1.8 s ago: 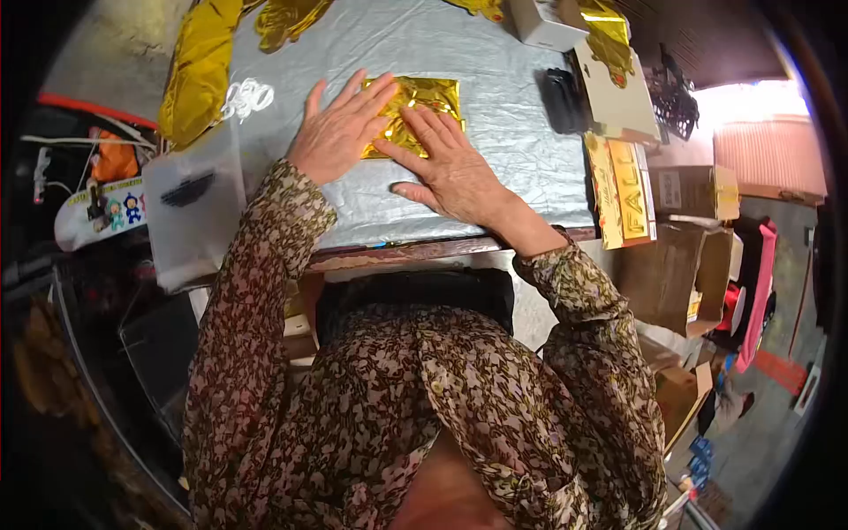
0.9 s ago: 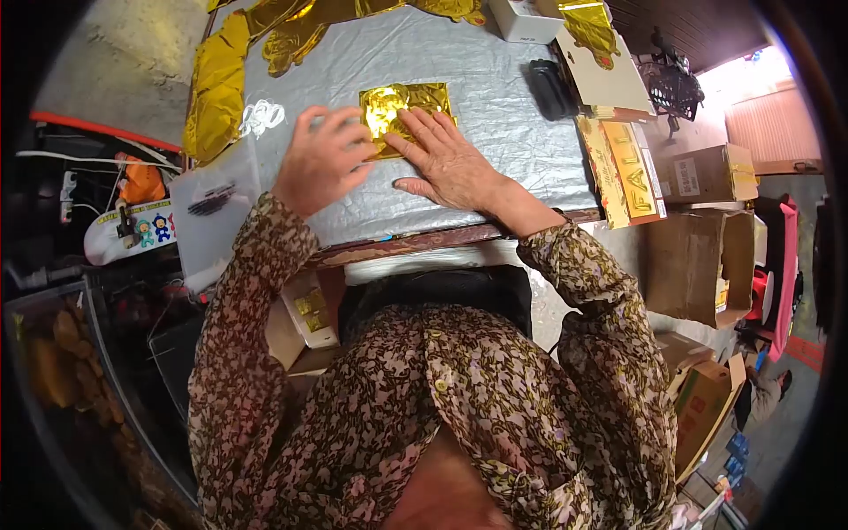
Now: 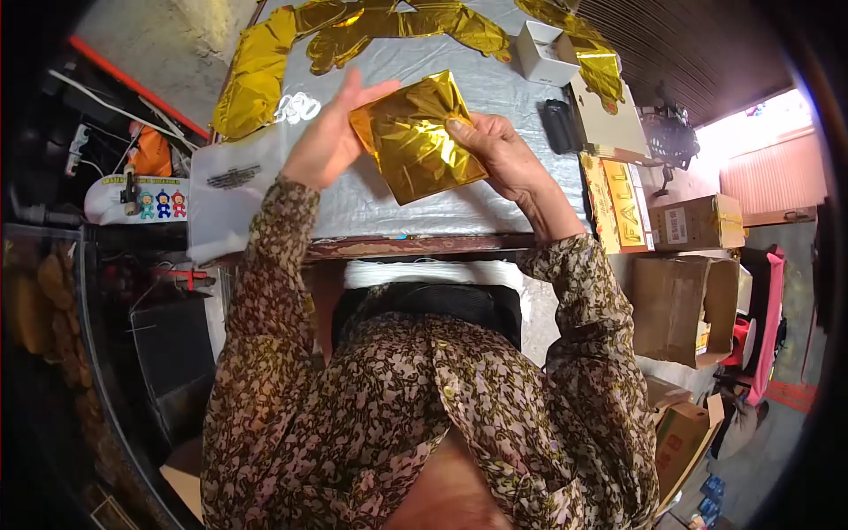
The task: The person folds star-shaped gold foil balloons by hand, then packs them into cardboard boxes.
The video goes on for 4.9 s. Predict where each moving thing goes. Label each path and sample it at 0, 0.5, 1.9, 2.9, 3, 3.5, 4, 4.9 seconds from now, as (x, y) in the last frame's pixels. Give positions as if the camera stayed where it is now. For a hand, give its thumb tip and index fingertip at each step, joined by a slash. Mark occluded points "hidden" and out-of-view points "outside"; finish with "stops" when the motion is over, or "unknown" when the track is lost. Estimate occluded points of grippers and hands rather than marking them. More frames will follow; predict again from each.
folded gold foil balloon: (419, 136) (431, 153) (709, 167) (708, 214) (703, 209) (485, 112) (418, 146) (411, 145)
cardboard backing card: (611, 119) (611, 119) (611, 119) (628, 146) (590, 154) (399, 135) (412, 157) (412, 157)
left hand: (362, 81)/(397, 86) (416, 110)/(424, 103) (585, 164)/(584, 162) (633, 169)/(645, 161) (589, 177)/(602, 168) (366, 200)/(381, 183) (386, 223)/(386, 206) (425, 180)/(410, 122)
right hand: (452, 124)/(431, 130) (452, 137)/(449, 145) (702, 195)/(699, 187) (702, 242)/(701, 225) (699, 238)/(698, 218) (513, 130)/(500, 124) (443, 142)/(446, 153) (444, 126)/(443, 100)

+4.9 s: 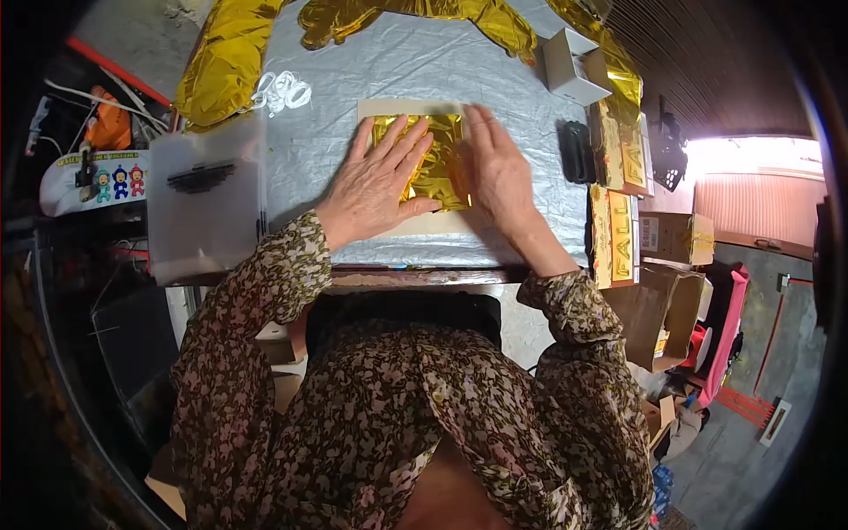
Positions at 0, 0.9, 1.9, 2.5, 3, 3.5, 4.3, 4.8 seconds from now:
left hand: (436, 205)/(426, 133) (394, 146)/(398, 101) (450, 174)/(465, 135) (448, 171)/(465, 138) (446, 180)/(467, 141) (451, 184)/(467, 139) (450, 185)/(468, 140) (440, 176)/(467, 139)
right hand: (465, 144)/(468, 112) (440, 163)/(452, 122) (492, 199)/(485, 183) (462, 217)/(451, 202) (446, 215)/(446, 208) (470, 222)/(463, 205) (464, 223)/(456, 209) (451, 217)/(443, 205)

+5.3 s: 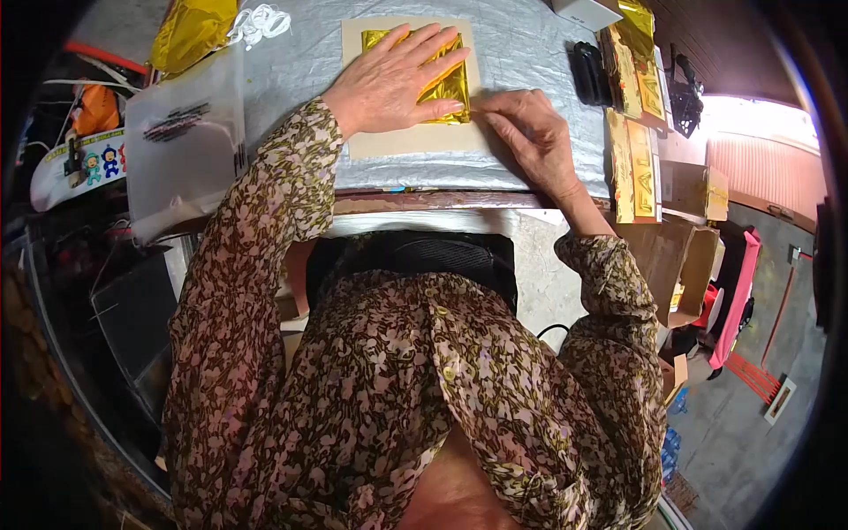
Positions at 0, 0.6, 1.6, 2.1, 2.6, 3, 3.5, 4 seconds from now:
folded gold foil balloon: (417, 77) (418, 77) (418, 72) (422, 71) (424, 74) (420, 75) (418, 70) (432, 66)
cardboard backing card: (411, 87) (411, 87) (411, 87) (411, 87) (411, 87) (410, 85) (403, 76) (424, 72)
right hand: (489, 124)/(483, 108) (465, 130)/(460, 111) (466, 139)/(457, 122) (479, 133)/(471, 102) (505, 83)/(502, 73) (473, 68)/(489, 73) (462, 72)/(464, 76) (475, 75)/(479, 77)

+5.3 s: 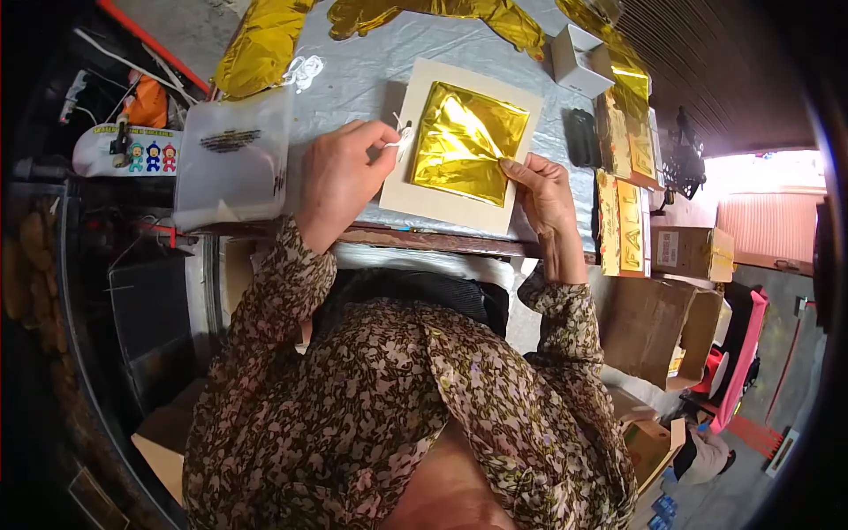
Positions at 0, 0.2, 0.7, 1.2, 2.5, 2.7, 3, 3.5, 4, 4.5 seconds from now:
folded gold foil balloon: (469, 143) (462, 147) (458, 143) (460, 146) (454, 152) (454, 155) (451, 160) (450, 169) (461, 156) (454, 164)
cardboard backing card: (462, 147) (456, 151) (446, 150) (445, 149) (447, 158) (446, 159) (444, 163) (444, 170) (455, 159) (446, 165)
left hand: (394, 149)/(392, 140) (394, 157)/(397, 148) (402, 154)/(408, 141) (383, 143)/(372, 108) (409, 181)/(411, 155) (404, 186)/(409, 157) (399, 188)/(408, 162) (407, 108)/(414, 118) (419, 181)/(396, 100) (408, 198)/(418, 128)
right hand: (506, 163)/(500, 158) (498, 166)/(492, 159) (489, 170)/(484, 164) (492, 169)/(487, 161) (497, 170)/(492, 164) (497, 172)/(490, 168) (493, 177)/(487, 175) (490, 186)/(485, 179) (501, 174)/(496, 168) (496, 180)/(492, 176)

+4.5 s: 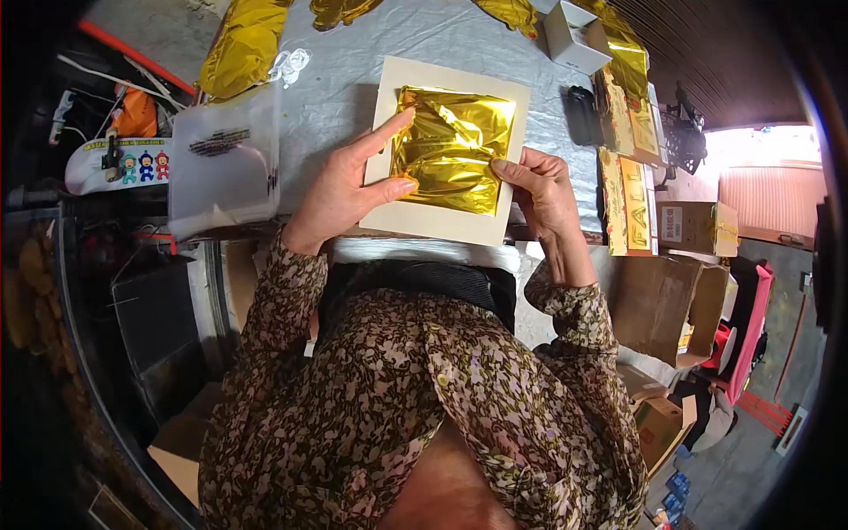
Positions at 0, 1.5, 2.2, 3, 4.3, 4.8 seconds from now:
folded gold foil balloon: (452, 150) (456, 154) (448, 151) (490, 134) (559, 139) (538, 159)
cardboard backing card: (444, 151) (452, 161) (442, 163) (482, 142) (546, 143) (528, 166)
clear plastic bag with printed warning: hidden hidden hidden (215, 170) (399, 114) (370, 104)
left hand: (406, 188)/(412, 115) (414, 179)/(420, 161) (410, 173)/(414, 158) (239, 195)/(228, 181) (410, 118)/(394, 117) (386, 142)/(373, 123)
right hand: (497, 164)/(493, 160) (505, 149)/(496, 146) (504, 142)/(497, 151) (535, 152)/(520, 146) (572, 171)/(552, 153) (573, 173)/(563, 171)

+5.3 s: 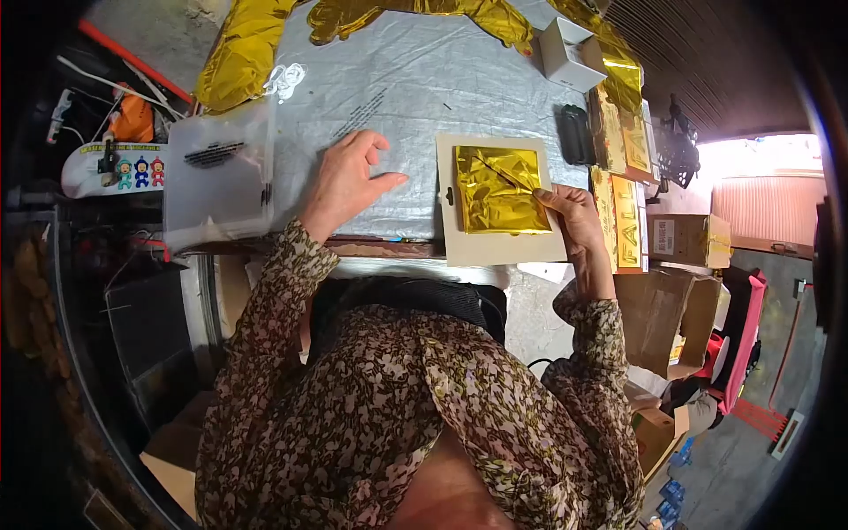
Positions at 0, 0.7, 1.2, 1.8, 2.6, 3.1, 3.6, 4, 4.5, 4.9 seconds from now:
folded gold foil balloon: (501, 189) (485, 164) (496, 162) (484, 154) (438, 145) (463, 100) (448, 116) (442, 109) (433, 123) (434, 136)
cardboard backing card: (498, 200) (480, 175) (491, 171) (482, 163) (436, 155) (455, 106) (440, 119) (432, 115) (430, 127) (432, 139)
clear plastic bag with printed warning: (374, 132) (370, 133) (392, 155) (395, 145) (378, 136) (419, 79) (405, 84) (406, 81) (411, 95) (430, 121)
left hand: (401, 178)/(383, 150) (389, 158)/(371, 161) (426, 177)/(408, 182) (426, 170)/(408, 176) (413, 166)/(398, 171) (392, 198)/(376, 201) (328, 128)/(379, 98) (362, 135)/(403, 107) (417, 187)/(412, 145) (426, 200)/(422, 162)
right hand: (539, 189)/(533, 196) (525, 171)/(520, 177) (534, 170)/(533, 178) (524, 154)/(519, 167) (473, 147)/(475, 161) (508, 129)/(499, 128) (497, 149)/(485, 144) (485, 141)/(473, 137) (524, 127)/(505, 106) (521, 131)/(510, 116)

